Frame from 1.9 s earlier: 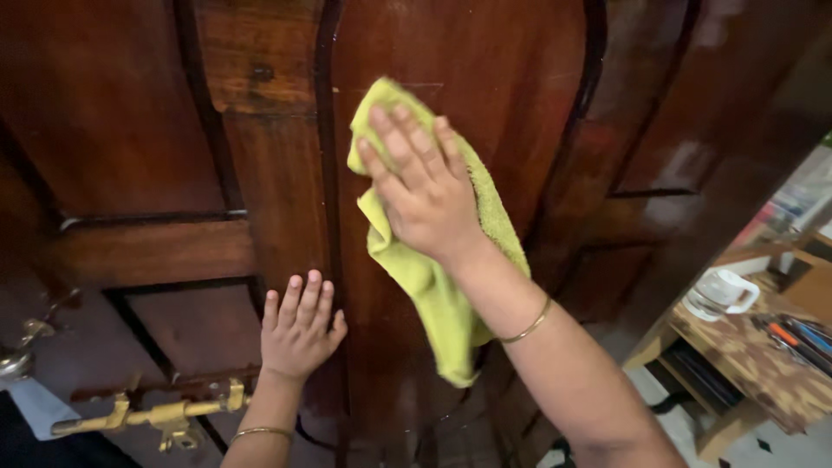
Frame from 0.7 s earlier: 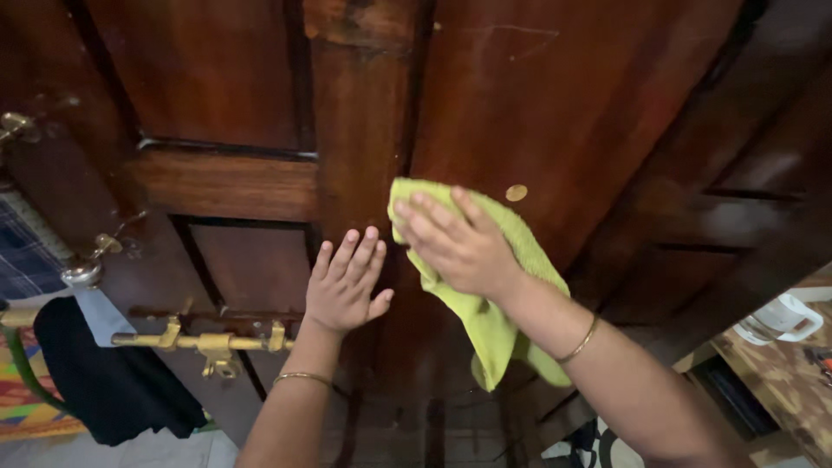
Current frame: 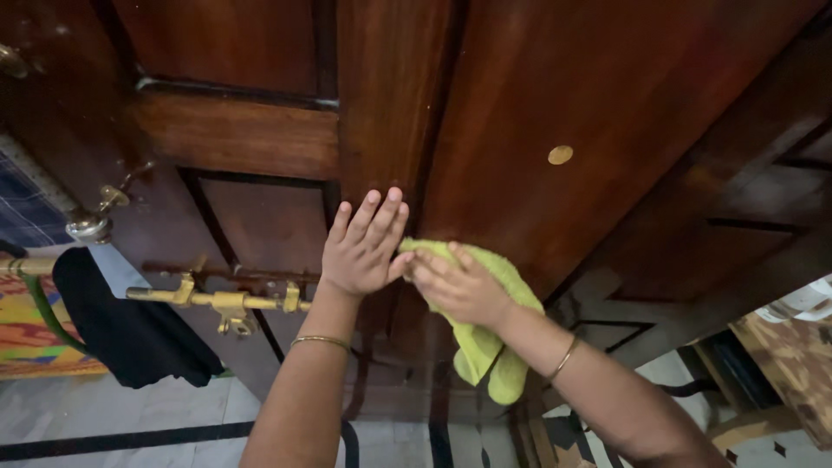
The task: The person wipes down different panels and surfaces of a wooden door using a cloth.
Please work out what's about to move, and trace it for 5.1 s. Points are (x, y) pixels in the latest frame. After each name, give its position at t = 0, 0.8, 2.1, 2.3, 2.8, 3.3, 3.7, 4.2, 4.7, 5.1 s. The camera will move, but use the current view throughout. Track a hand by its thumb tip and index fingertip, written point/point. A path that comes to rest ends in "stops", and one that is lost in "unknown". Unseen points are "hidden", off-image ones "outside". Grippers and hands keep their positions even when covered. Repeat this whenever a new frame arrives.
yellow-green cleaning cloth: (484, 309) (492, 224) (539, 133) (553, 138) (552, 250) (511, 323) (499, 264) (528, 209) (455, 142) (389, 117)
left hand: (410, 249)/(401, 202) (411, 236)/(405, 197) (408, 233)/(406, 195) (407, 232)/(404, 193) (402, 229)/(398, 190) (403, 226)/(398, 188) (399, 226)/(392, 189) (386, 238)/(380, 200) (380, 245)/(377, 205) (269, 180)/(258, 125)
right hand: (426, 289)/(410, 271) (468, 163)/(456, 126) outside outside (618, 167)/(673, 135) (513, 279)/(543, 263) (483, 219)/(487, 200) (513, 131)/(520, 86) (418, 9)/outside outside

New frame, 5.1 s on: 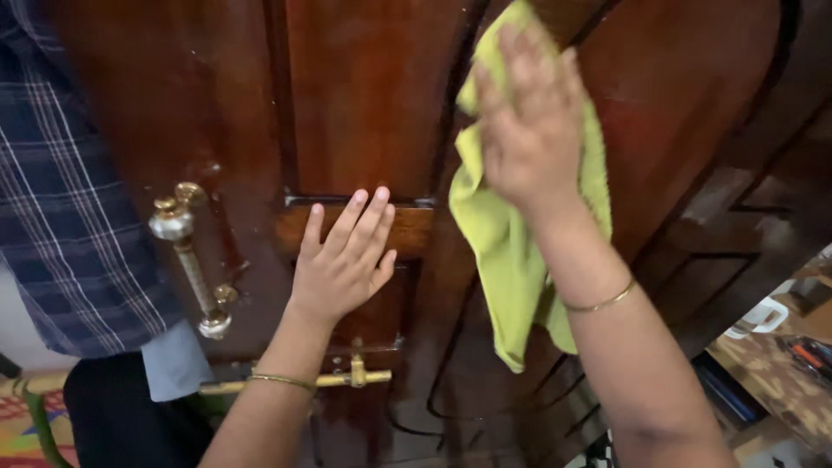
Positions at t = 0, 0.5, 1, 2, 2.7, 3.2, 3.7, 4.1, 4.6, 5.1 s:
yellow-green cleaning cloth: (526, 195) (488, 268) (516, 177) (537, 280) (480, 263) (476, 209) (492, 246) (445, 232) (389, 175) (360, 239)
left hand: (391, 252)/(388, 209) (388, 237)/(389, 193) (386, 234)/(387, 191) (385, 231)/(385, 189) (382, 235)/(383, 191) (378, 235)/(379, 192) (384, 228)/(383, 183) (379, 230)/(373, 186) (338, 260)/(313, 213) (325, 260)/(262, 228)
right hand: (494, 108)/(473, 62) (448, 205)/(434, 196) (497, 67)/(483, 59) (510, 202)/(512, 202) (465, 185)/(445, 171) (474, 111)/(449, 82) (476, 160)/(446, 137) (404, 130)/(371, 90) (321, 38)/outside (287, 148)/(273, 125)

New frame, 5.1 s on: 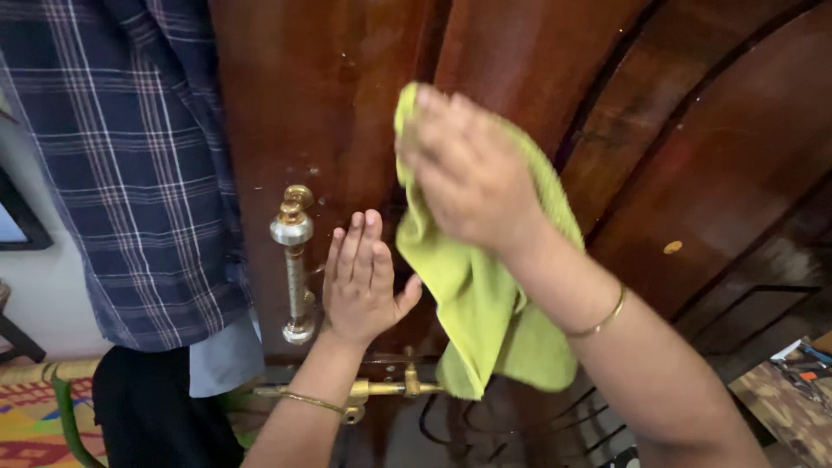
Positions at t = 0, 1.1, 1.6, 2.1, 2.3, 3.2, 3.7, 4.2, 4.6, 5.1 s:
yellow-green cleaning cloth: (484, 254) (470, 350) (425, 362) (474, 361) (494, 343) (466, 401) (369, 432) (412, 416) (401, 421) (465, 377)
left hand: (415, 270)/(376, 238) (397, 287)/(392, 247) (395, 298)/(384, 268) (384, 306)/(372, 267) (383, 304)/(366, 266) (363, 343)/(365, 313) (347, 378)/(353, 343) (354, 396)/(345, 349) (356, 396)/(348, 350) (375, 402)/(377, 351)
right hand: (419, 164)/(405, 141) (496, 287)/(488, 259) (394, 315)/(388, 293) (490, 306)/(475, 291) (477, 290)/(486, 262) (452, 372)/(439, 358) (364, 400)/(351, 373) (395, 391)/(387, 366) (441, 386)/(430, 366) (465, 349)/(459, 333)

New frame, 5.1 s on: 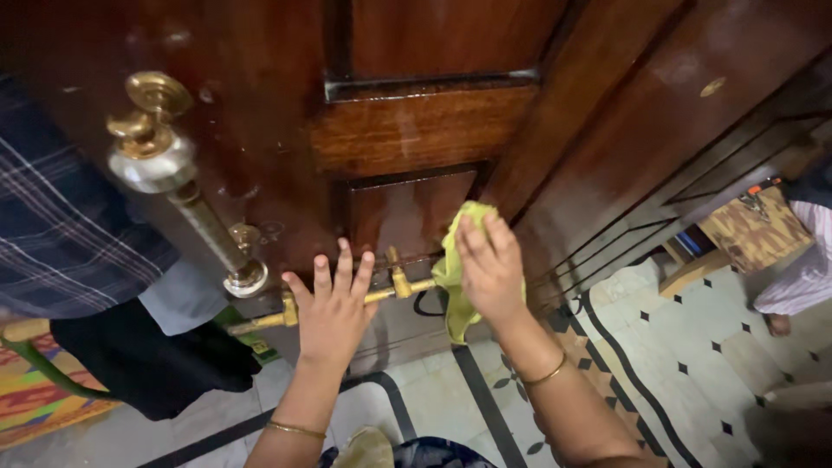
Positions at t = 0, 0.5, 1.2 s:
yellow-green cleaning cloth: (471, 270) (416, 307) (459, 279)
right hand: (467, 242)/(460, 226) (431, 245)/(414, 218) (426, 232)/(415, 211)

